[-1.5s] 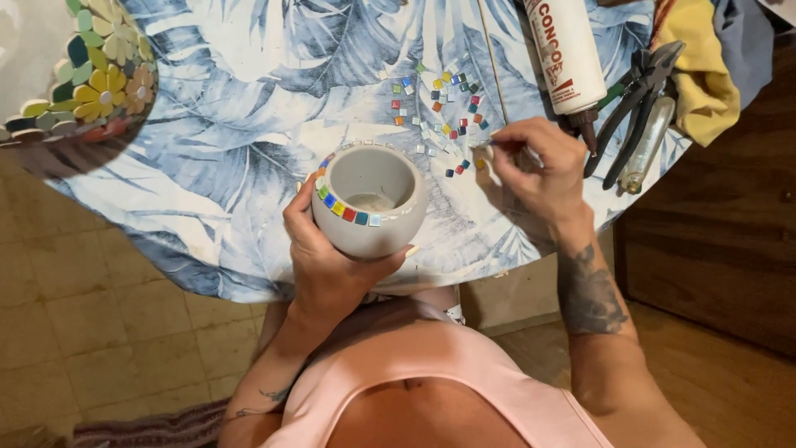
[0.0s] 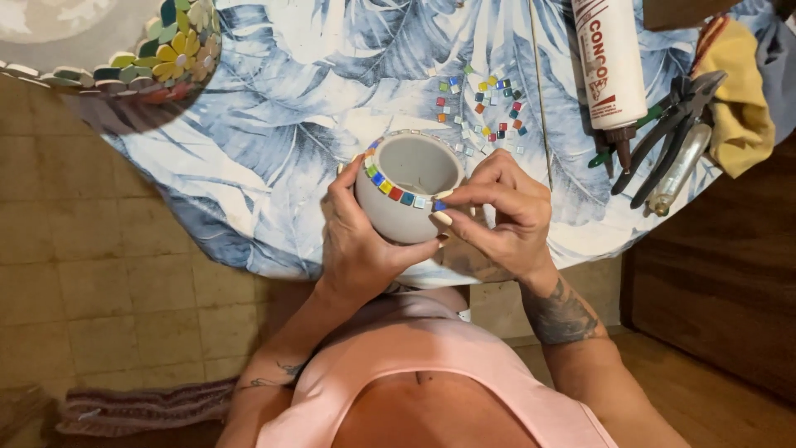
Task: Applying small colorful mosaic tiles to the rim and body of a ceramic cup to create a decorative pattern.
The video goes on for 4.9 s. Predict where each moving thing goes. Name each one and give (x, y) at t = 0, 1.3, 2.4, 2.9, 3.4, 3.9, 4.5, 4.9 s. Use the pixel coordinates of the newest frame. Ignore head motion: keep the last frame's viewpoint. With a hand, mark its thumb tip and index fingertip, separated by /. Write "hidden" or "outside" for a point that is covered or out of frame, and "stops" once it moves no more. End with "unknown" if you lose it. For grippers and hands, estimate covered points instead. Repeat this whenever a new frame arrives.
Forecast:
right hand: (439, 211)/(446, 192) (438, 211)/(439, 194) (438, 218)/(438, 193) (475, 234)/(451, 217) (473, 223)/(446, 215) (448, 217)/(441, 193) (447, 208)/(435, 199) (444, 210)/(435, 198)

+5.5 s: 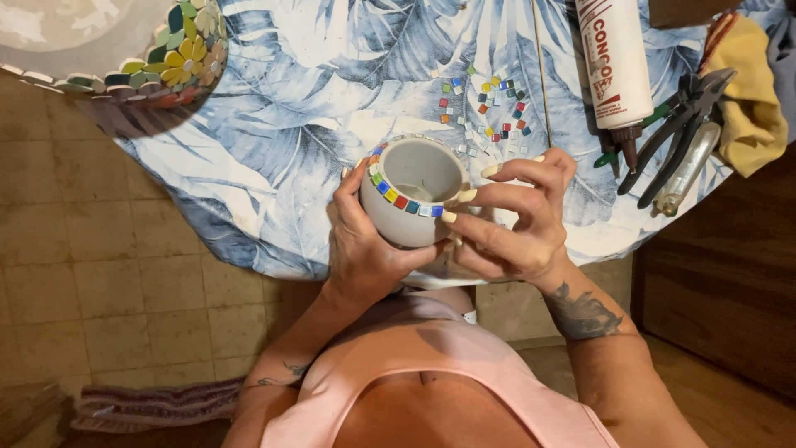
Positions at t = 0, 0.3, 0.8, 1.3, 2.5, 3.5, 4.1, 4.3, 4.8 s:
dark blue mosaic tile: (437, 212) (436, 211) (434, 211) (435, 211) (435, 211) (413, 211) stops
orange mosaic tile: (445, 118) (445, 118) (445, 118) (445, 118) (445, 118) (445, 118) (440, 153) (437, 167) (430, 210)
right hand: (460, 229)/(452, 223) (455, 224)/(446, 221) (460, 223)/(445, 222) (447, 214)/(445, 196) (453, 214)/(455, 181) (488, 142)/(489, 135) (447, 120)/(457, 109) (468, 152)/(480, 145) (422, 216)/(437, 204)

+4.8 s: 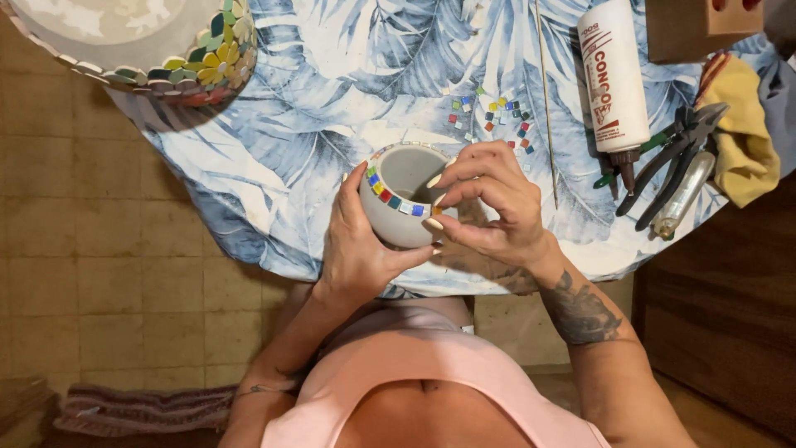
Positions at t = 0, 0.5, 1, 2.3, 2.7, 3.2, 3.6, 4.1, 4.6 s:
right hand: (428, 214)/(443, 203) (426, 212)/(433, 202) (426, 214)/(432, 206) (426, 239)/(441, 199) (459, 224)/(444, 232) (456, 222)/(442, 229) (435, 225)/(436, 208) (436, 216)/(433, 211) (436, 216)/(434, 208)

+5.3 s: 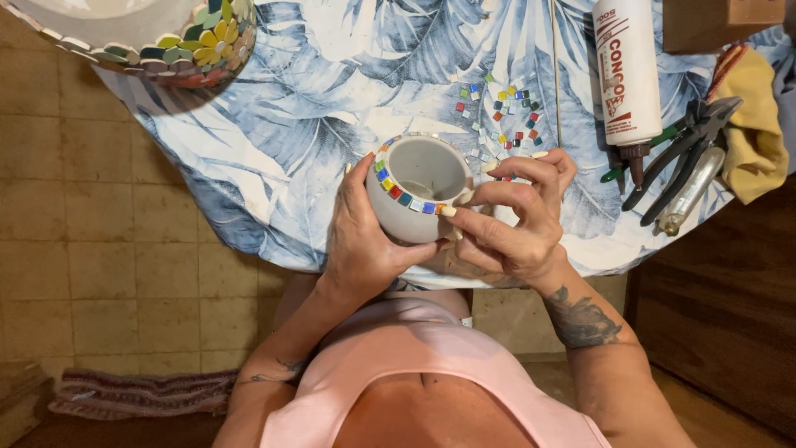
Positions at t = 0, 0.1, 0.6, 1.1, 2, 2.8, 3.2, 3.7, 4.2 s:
dark blue mosaic tile: (429, 208) (429, 208) (427, 209) (425, 216) (417, 201) stops
right hand: (461, 223)/(454, 224) (460, 223)/(452, 224) (461, 230)/(457, 208) (471, 242)/(440, 206) (563, 179)/(571, 170) (558, 137)/(553, 134) (564, 131)/(558, 129) (536, 167)/(536, 162) (496, 166)/(506, 159)

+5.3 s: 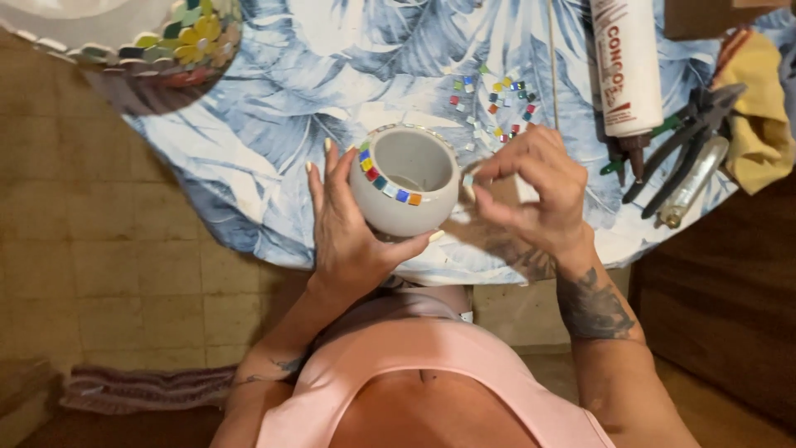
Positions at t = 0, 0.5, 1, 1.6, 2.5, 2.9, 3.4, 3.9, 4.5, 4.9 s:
pale blue mosaic tile: (469, 182) (428, 200) (428, 199) (427, 200) (428, 201) (428, 200) (427, 202) (426, 203) (425, 202) (422, 210)
right hand: (470, 179)/(485, 179) (430, 204)/(442, 190) (431, 202)/(431, 186) (431, 207)/(430, 190) (476, 207)/(468, 185) (464, 220)/(442, 210) (459, 216)/(439, 213) (455, 219)/(436, 213) (454, 219)/(438, 213) (513, 201)/(504, 163)

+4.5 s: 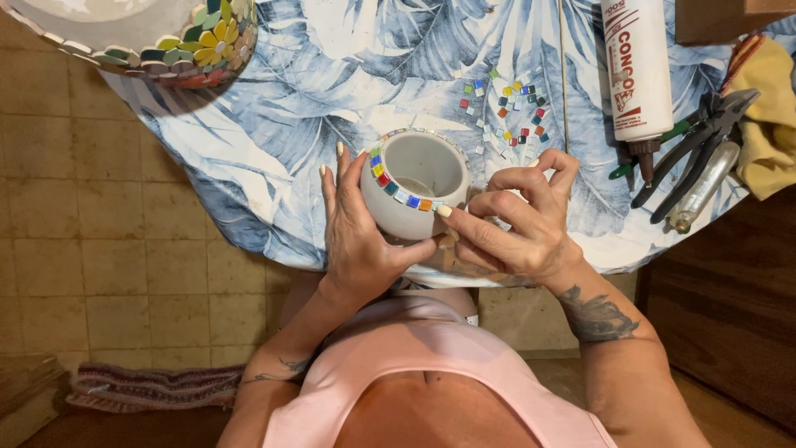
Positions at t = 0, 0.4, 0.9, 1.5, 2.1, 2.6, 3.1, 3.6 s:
right hand: (466, 220)/(450, 215) (525, 204)/(517, 166) (461, 229)/(467, 201) (445, 215)/(443, 199) (445, 213)/(438, 197) (443, 213)/(438, 197) (445, 213)/(437, 197) (459, 222)/(446, 216)

